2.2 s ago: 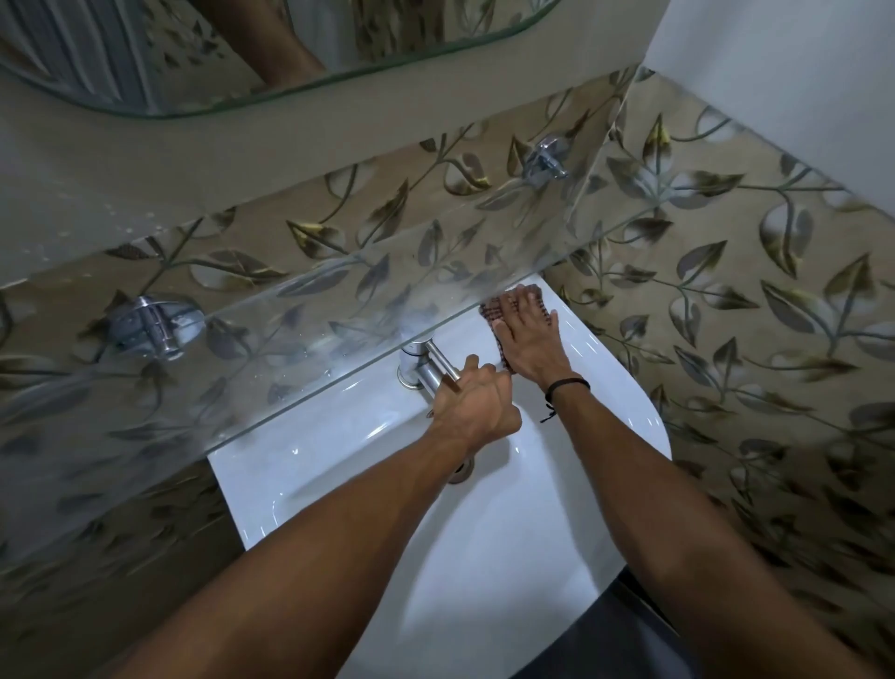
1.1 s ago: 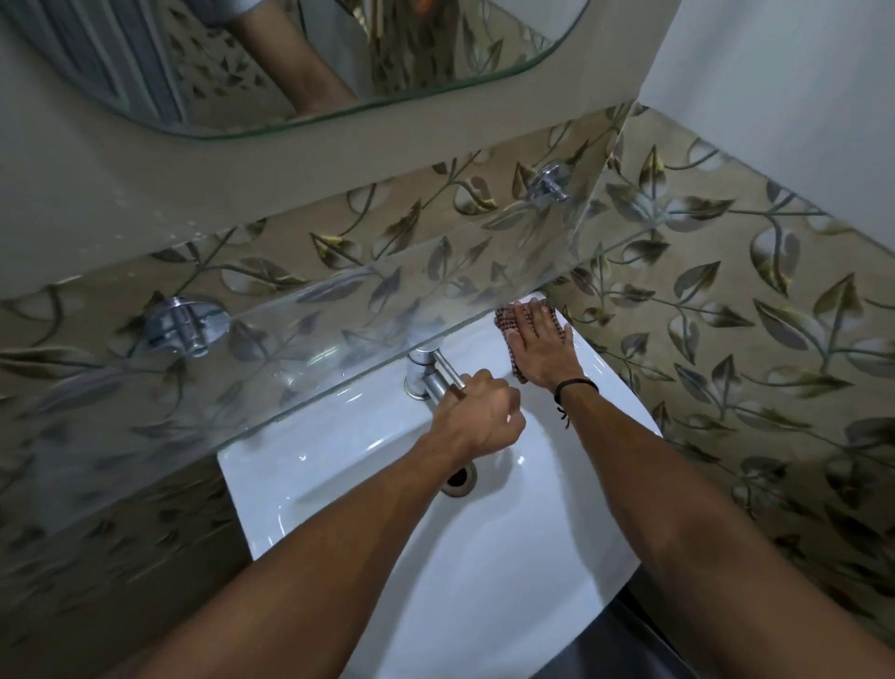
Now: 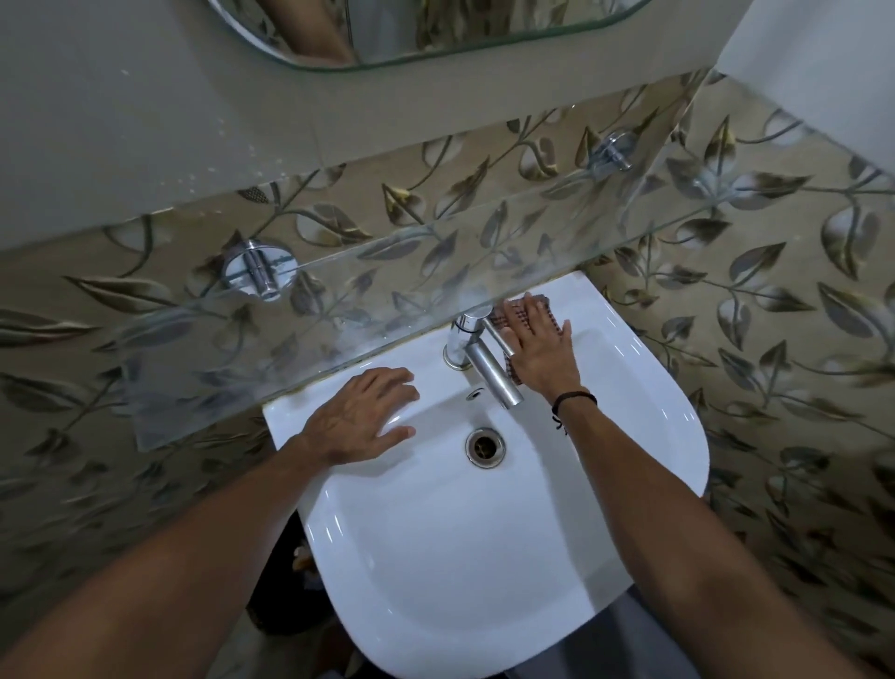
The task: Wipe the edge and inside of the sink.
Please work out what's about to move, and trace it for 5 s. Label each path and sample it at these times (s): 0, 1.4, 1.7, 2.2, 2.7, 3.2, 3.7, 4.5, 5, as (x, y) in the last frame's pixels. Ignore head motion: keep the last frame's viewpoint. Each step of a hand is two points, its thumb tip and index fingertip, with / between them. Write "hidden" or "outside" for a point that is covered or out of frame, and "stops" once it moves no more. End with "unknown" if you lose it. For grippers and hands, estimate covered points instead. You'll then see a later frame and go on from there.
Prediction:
red and white checkered cloth: (520, 325) (503, 333) (516, 353) (498, 376) (511, 346) (488, 371) (492, 366) (519, 338) (530, 324)
left hand: (412, 427)/(411, 396) (408, 421)/(410, 395) (401, 409)/(409, 394) stops
right hand: (515, 336)/(510, 307) (479, 335)/(473, 327) (465, 370)/(483, 352) (480, 372)/(490, 346) (488, 350)/(487, 343) (486, 328)/(480, 338) (491, 359)/(489, 332) (504, 342)/(513, 315) (516, 331)/(528, 304)

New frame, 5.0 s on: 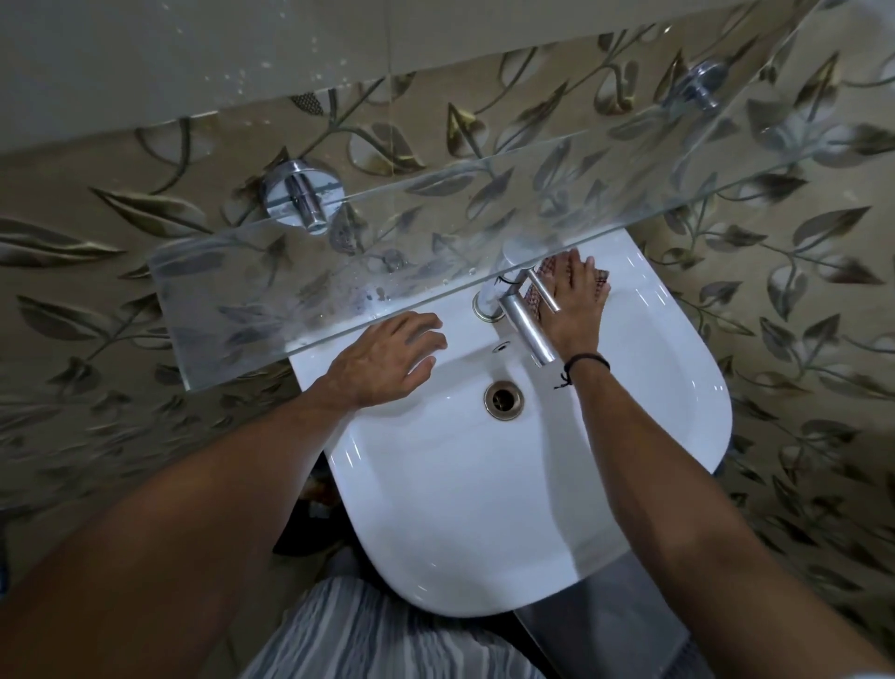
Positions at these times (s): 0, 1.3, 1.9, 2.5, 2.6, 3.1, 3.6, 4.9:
red and white checkered cloth: (565, 280) (587, 272) (564, 278) (608, 263) (616, 266) (650, 336) (677, 424) (665, 412)
right hand: (549, 286)/(564, 258) (586, 268)/(607, 244) (537, 293)/(562, 261) (604, 255)/(625, 235) (612, 257)/(632, 235) (660, 335)/(678, 304) (691, 429)/(725, 410) (692, 423)/(692, 397)

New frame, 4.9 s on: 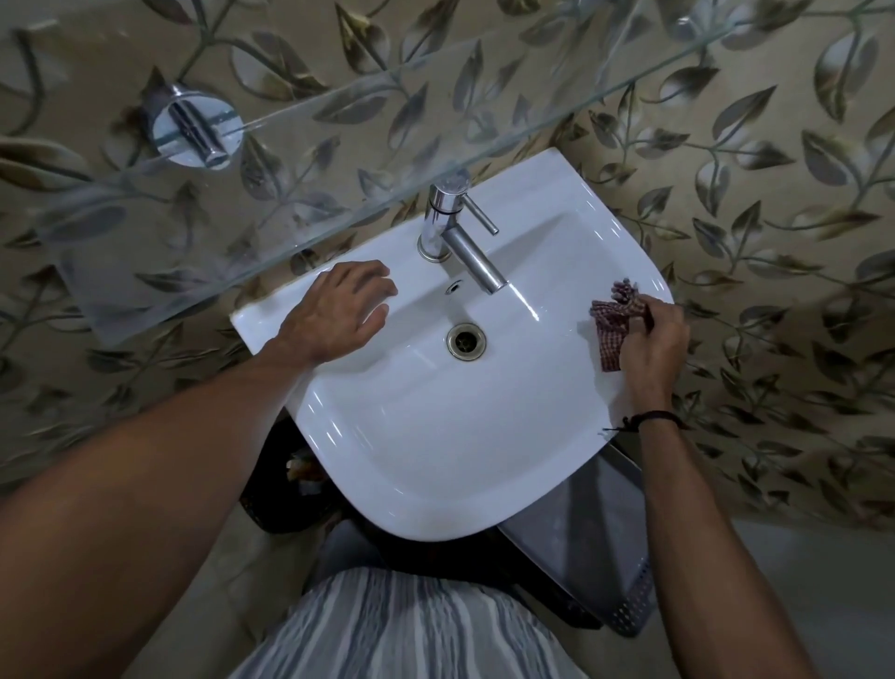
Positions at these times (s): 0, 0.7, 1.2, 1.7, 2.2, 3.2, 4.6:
red and white checkered cloth: (615, 322) (460, 274) (445, 257) (463, 270) (482, 217) (478, 160) (538, 178)
chrome faucet lever: (480, 214) (480, 214) (480, 214) (480, 214) (480, 214) hidden (490, 187)
right hand: (640, 328)/(638, 304) (482, 283)/(485, 250) (471, 229)/(477, 239) (459, 222)/(461, 249) (492, 161)/(480, 199) (434, 199)/(421, 191) (538, 201)/(522, 174)

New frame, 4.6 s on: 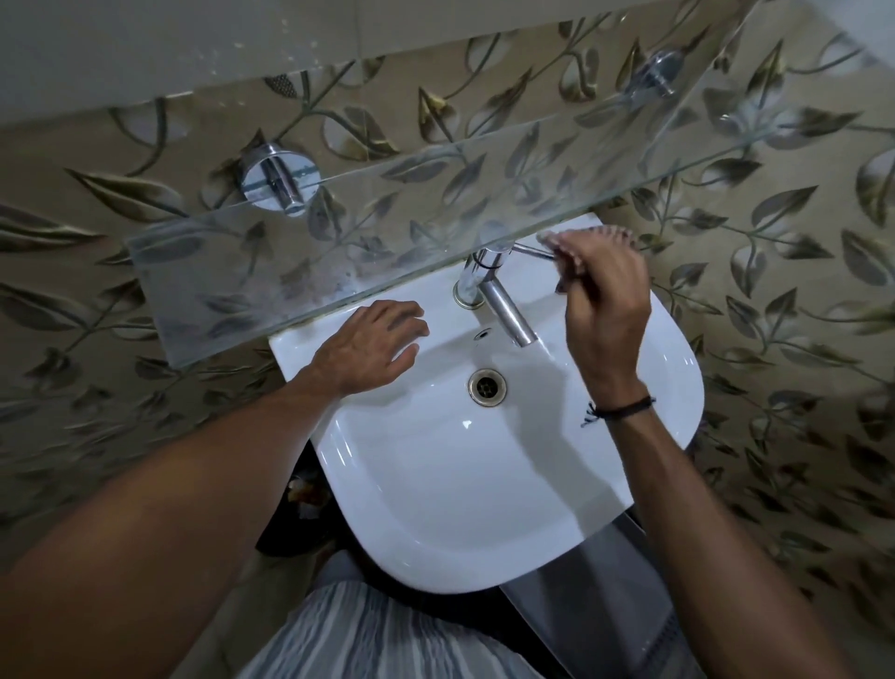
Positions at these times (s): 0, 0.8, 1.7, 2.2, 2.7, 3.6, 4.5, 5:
red and white checkered cloth: (580, 249) (522, 222) (514, 279) (512, 319) (510, 311) (508, 301) (572, 318) (510, 325)
chrome faucet lever: (533, 251) (510, 244) (509, 265) (514, 276) stops
right hand: (578, 270)/(566, 243) (499, 229)/(483, 203) (527, 292)/(512, 267) (527, 333)/(509, 315) (501, 290)/(493, 296) (464, 327)/(457, 310) (592, 326)/(599, 309) (515, 326)/(533, 318)

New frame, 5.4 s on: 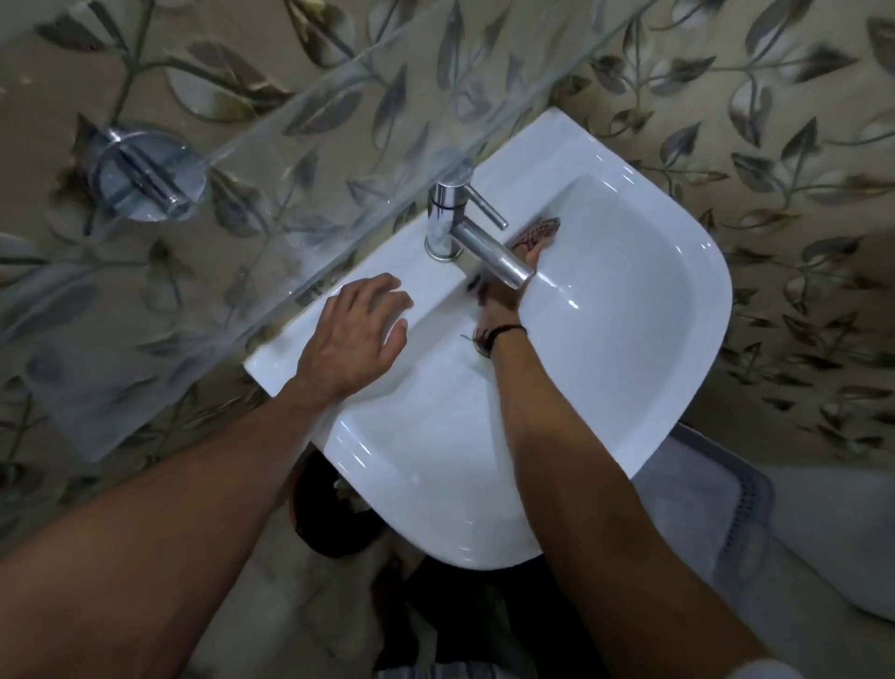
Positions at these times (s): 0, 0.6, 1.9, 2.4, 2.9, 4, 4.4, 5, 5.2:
red and white checkered cloth: (523, 246) (456, 313) (435, 334) (385, 379) (373, 408) (388, 399) (411, 390) (379, 416) (402, 395)
left hand: (397, 324)/(402, 304) (394, 315)/(403, 306) (375, 322)/(394, 311) (368, 321)/(390, 309) stops
right hand: (511, 260)/(503, 260) (468, 291)/(482, 277) (442, 315)/(473, 308) (387, 382)/(422, 357) (373, 399)/(386, 415) (389, 400)/(390, 412) (399, 413)/(405, 388) (382, 433)/(380, 408) (380, 404)/(390, 379)

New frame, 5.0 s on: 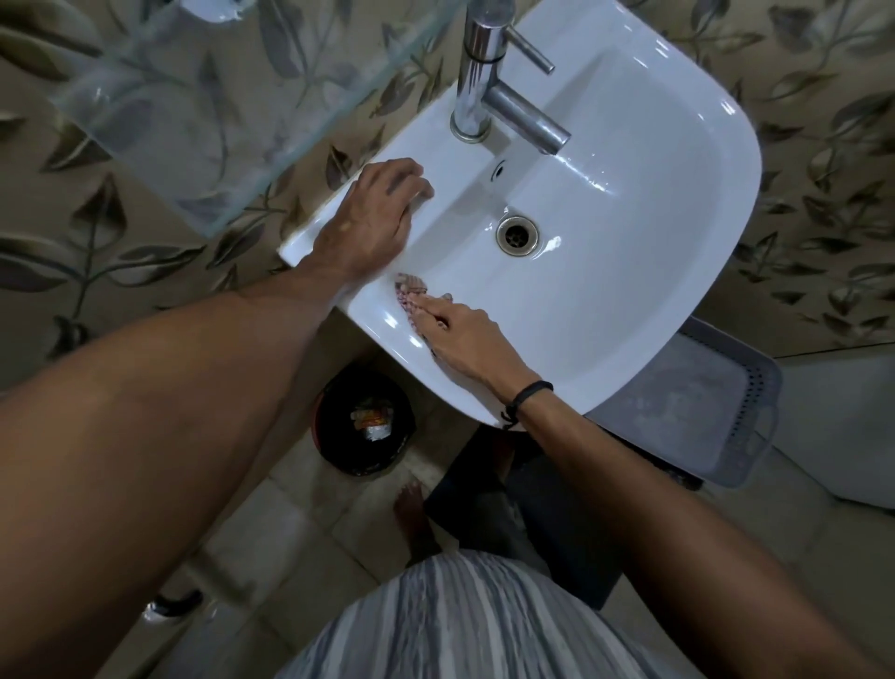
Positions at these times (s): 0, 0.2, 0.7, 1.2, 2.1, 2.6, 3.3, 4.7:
red and white checkered cloth: (417, 300) (434, 284) (469, 257) (422, 294) (476, 285) (509, 314) (478, 333) (564, 312)
left hand: (397, 204)/(421, 191) (396, 204)/(422, 191) (399, 204)/(422, 191) (398, 204)/(422, 191) (402, 203)/(421, 190) (426, 233)/(440, 211) (426, 276)/(410, 242) (491, 307)/(471, 277)
right hand: (422, 313)/(415, 294) (415, 291)/(419, 271) (455, 282)/(466, 253) (421, 317)/(411, 289) (473, 333)/(470, 329) (504, 337)/(487, 308) (475, 359)/(455, 333) (558, 329)/(534, 300)

